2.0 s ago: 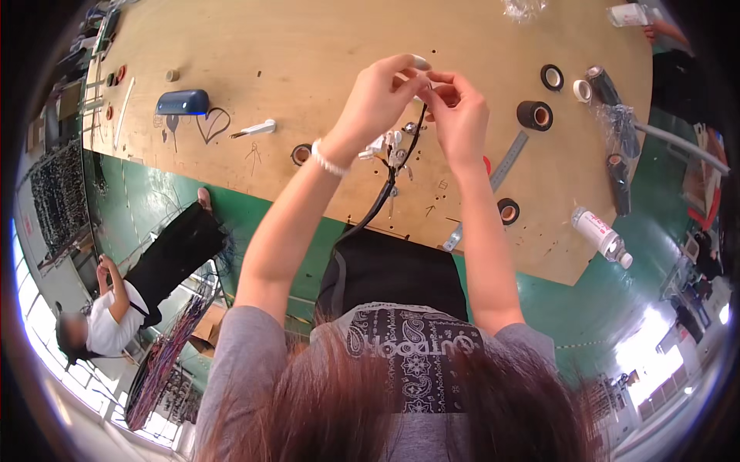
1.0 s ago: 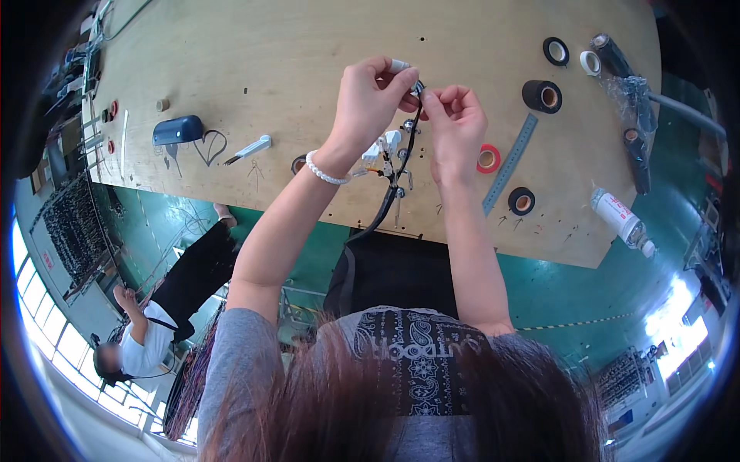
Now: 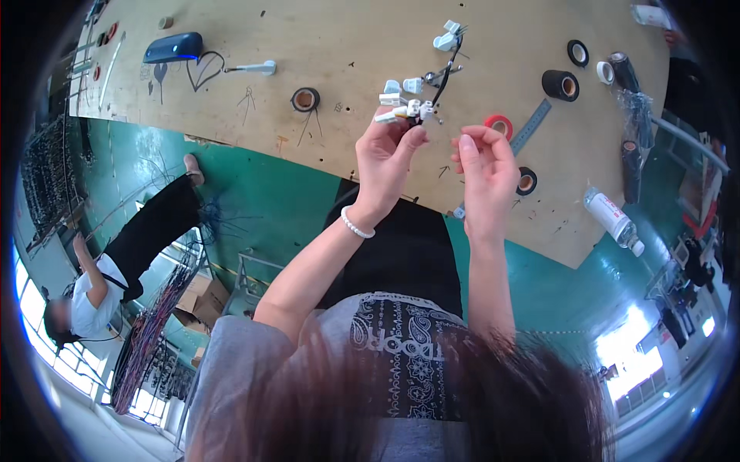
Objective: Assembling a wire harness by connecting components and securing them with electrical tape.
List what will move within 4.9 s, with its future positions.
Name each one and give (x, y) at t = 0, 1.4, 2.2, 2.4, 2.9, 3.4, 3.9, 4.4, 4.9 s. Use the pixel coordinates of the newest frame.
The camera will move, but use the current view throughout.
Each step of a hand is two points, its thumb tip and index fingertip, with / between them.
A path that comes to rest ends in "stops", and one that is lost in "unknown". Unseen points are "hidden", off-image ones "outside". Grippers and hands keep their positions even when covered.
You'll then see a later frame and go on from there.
black wire harness with white connectors: (414, 125) (416, 124) (405, 142) (397, 144) (401, 146) (399, 143) (403, 146) (410, 137) (406, 137)
left hand: (428, 126)/(421, 113) (422, 141)/(421, 131) (407, 151)/(402, 148) (410, 150)/(404, 147) (403, 150)/(403, 147) (409, 151)/(402, 144) (418, 148)/(405, 144) (423, 131)/(414, 124) (414, 130)/(410, 123)
right hand: (466, 138)/(464, 130) (488, 46)/(487, 42) (458, 102)/(462, 90) (418, 137)/(413, 115) (438, 127)/(436, 129) (451, 118)/(450, 119) (438, 78)/(440, 75) (428, 77)/(429, 70) (438, 111)/(430, 89)

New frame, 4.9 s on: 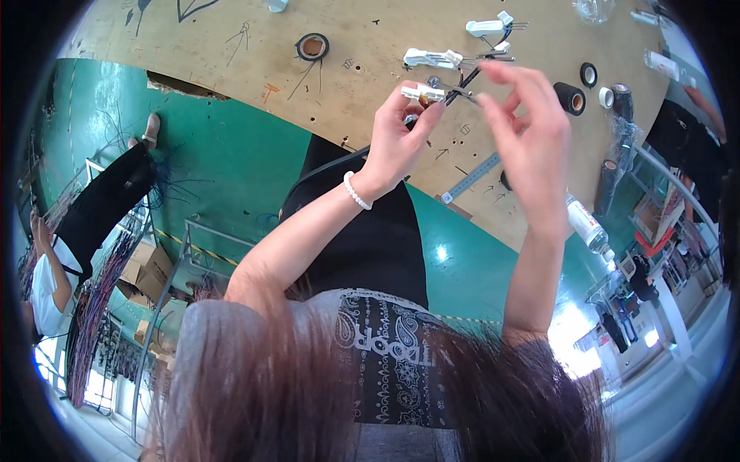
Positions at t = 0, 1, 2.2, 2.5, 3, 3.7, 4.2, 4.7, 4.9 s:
black wire harness with white connectors: (430, 111) (442, 109) (426, 117) (435, 114) (434, 116) (460, 102) (443, 108) (452, 97) (455, 87)
left hand: (441, 106)/(437, 98) (445, 118)/(440, 110) (440, 125)/(431, 115) (440, 129)/(431, 119) (442, 128)/(437, 120) (464, 72)/(469, 78) (438, 74)/(440, 85) (420, 124)/(410, 123) (395, 146)/(390, 149)
right hand: (488, 94)/(485, 71) (483, 68)/(486, 53) (478, 119)/(480, 106) (509, 78)/(504, 65) (475, 68)/(462, 53) (464, 50)/(460, 44) (460, 43)/(460, 37) (417, 155)/(411, 143) (416, 140)/(394, 127)

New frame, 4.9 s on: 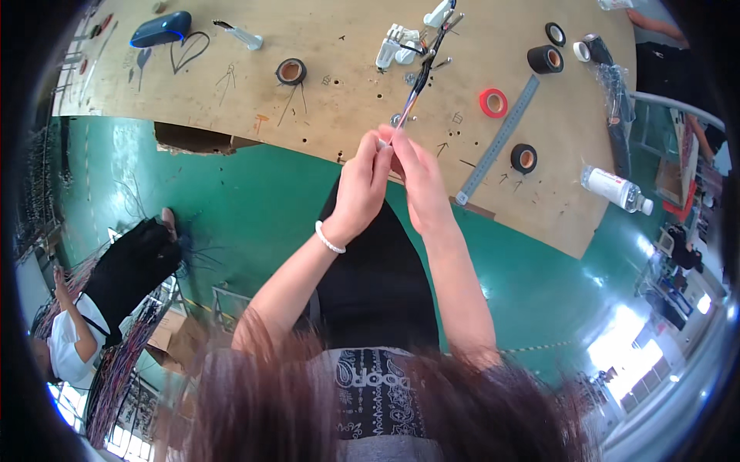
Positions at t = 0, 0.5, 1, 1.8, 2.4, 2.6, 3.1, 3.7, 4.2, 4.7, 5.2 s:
black electrical tape roll: (290, 72) (290, 72) (290, 72) (288, 75) (462, 115) (462, 115) (468, 130) (440, 92) (420, 79) (403, 75) (396, 78)
left hand: (386, 149)/(383, 154) (366, 118)/(365, 117) (430, 76)/(433, 91) (446, 87)/(437, 98) (443, 112)/(432, 102) (443, 116)/(433, 105) (435, 114)/(428, 110) (411, 84)/(414, 86) (419, 96)/(408, 90) (414, 80)/(380, 66) (404, 78)/(380, 70)
right hand: (401, 129)/(379, 129) (390, 144)/(372, 169) (387, 153)/(379, 167) (296, 87)/(300, 68) (467, 130)/(465, 123) (462, 133)/(471, 126) (474, 141)/(475, 136) (453, 97)/(446, 92) (421, 98)/(434, 79) (448, 94)/(430, 90) (427, 79)/(393, 79)

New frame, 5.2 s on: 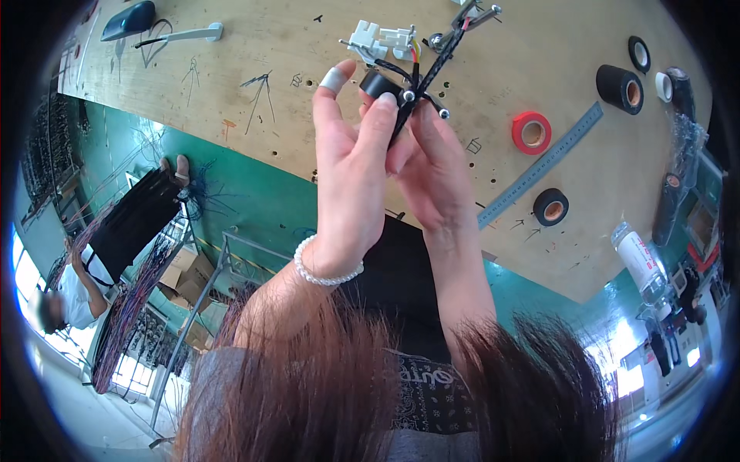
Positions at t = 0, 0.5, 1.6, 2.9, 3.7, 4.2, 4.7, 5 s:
black wire harness with white connectors: (414, 96) (423, 99) (408, 81) (424, 90) (428, 92) (416, 95) (434, 91) (437, 95)
black electrical tape roll: (383, 89) (440, 125) hidden (391, 93) (374, 104) (361, 145) (413, 174) (372, 140)
left hand: (384, 101)/(361, 73) (394, 115)/(372, 90) (381, 126)/(352, 86) (389, 108)/(363, 77) (371, 189)/(372, 177) (371, 191)/(367, 187) (373, 189)/(371, 194) (378, 195)/(377, 197)
right hand: (426, 100)/(385, 84) (446, 137)/(448, 115) (421, 108)/(382, 95) (422, 108)/(395, 99) (402, 108)/(404, 94) (393, 179)/(411, 131) (401, 198)/(408, 172) (377, 133)/(390, 129)

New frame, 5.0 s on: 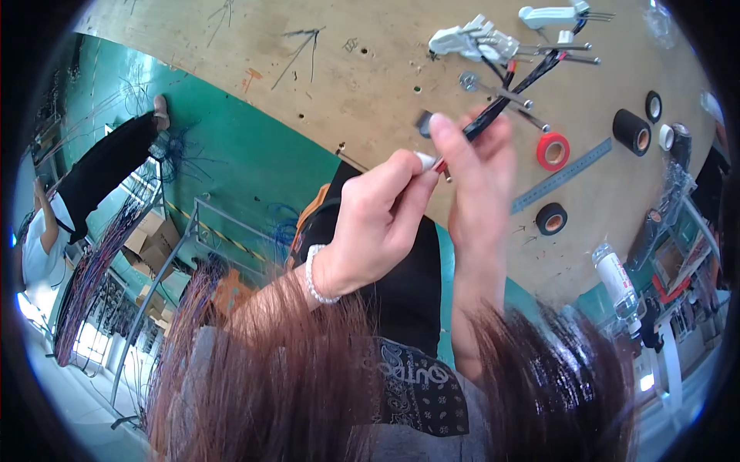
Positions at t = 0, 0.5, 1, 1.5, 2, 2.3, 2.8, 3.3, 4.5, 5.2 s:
black wire harness with white connectors: (503, 100) (501, 96) (510, 99) (513, 97) (495, 96) (518, 96) (485, 114) (491, 87) (497, 65) (501, 86)
black electrical tape roll: (430, 125) (439, 166) (421, 109) (423, 96) (435, 180) (429, 149) (419, 107) stops
left hand: (424, 180)/(422, 182) (435, 189)/(419, 174) (416, 122)/(409, 165) (417, 146)/(397, 166) (405, 150)/(392, 168) (419, 141)/(404, 163) (342, 204)/(349, 172) (312, 278)/(311, 272) (253, 256)/(249, 250) (385, 171)/(382, 196)
right hand: (439, 119)/(445, 119) (406, 172)/(445, 152) (456, 139)/(436, 110) (438, 123)/(442, 111) (453, 193)/(435, 174) (402, 106)/(425, 98) (404, 165)/(392, 149) (421, 162)/(397, 167) (399, 186)/(369, 186) (381, 204)/(367, 184)

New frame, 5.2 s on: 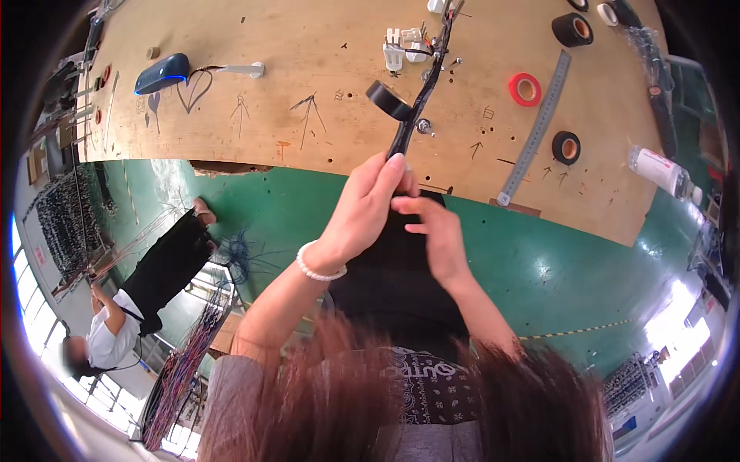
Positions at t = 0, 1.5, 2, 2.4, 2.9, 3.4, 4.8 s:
black electrical tape roll: (388, 100) (386, 123) (384, 116) (390, 133) (380, 109) (441, 126) (390, 99)
left hand: (398, 155)/(409, 179) (393, 150)/(398, 179) (401, 164)/(399, 188) (387, 148)/(393, 178) (390, 154)/(392, 182) (387, 157)/(386, 185) (377, 147)/(377, 178)
right hand: (418, 196)/(403, 188) (383, 149)/(388, 118) (397, 125)/(414, 104) (401, 162)/(408, 138) (431, 149)/(429, 139) (422, 143)/(435, 122) (434, 143)/(442, 107)

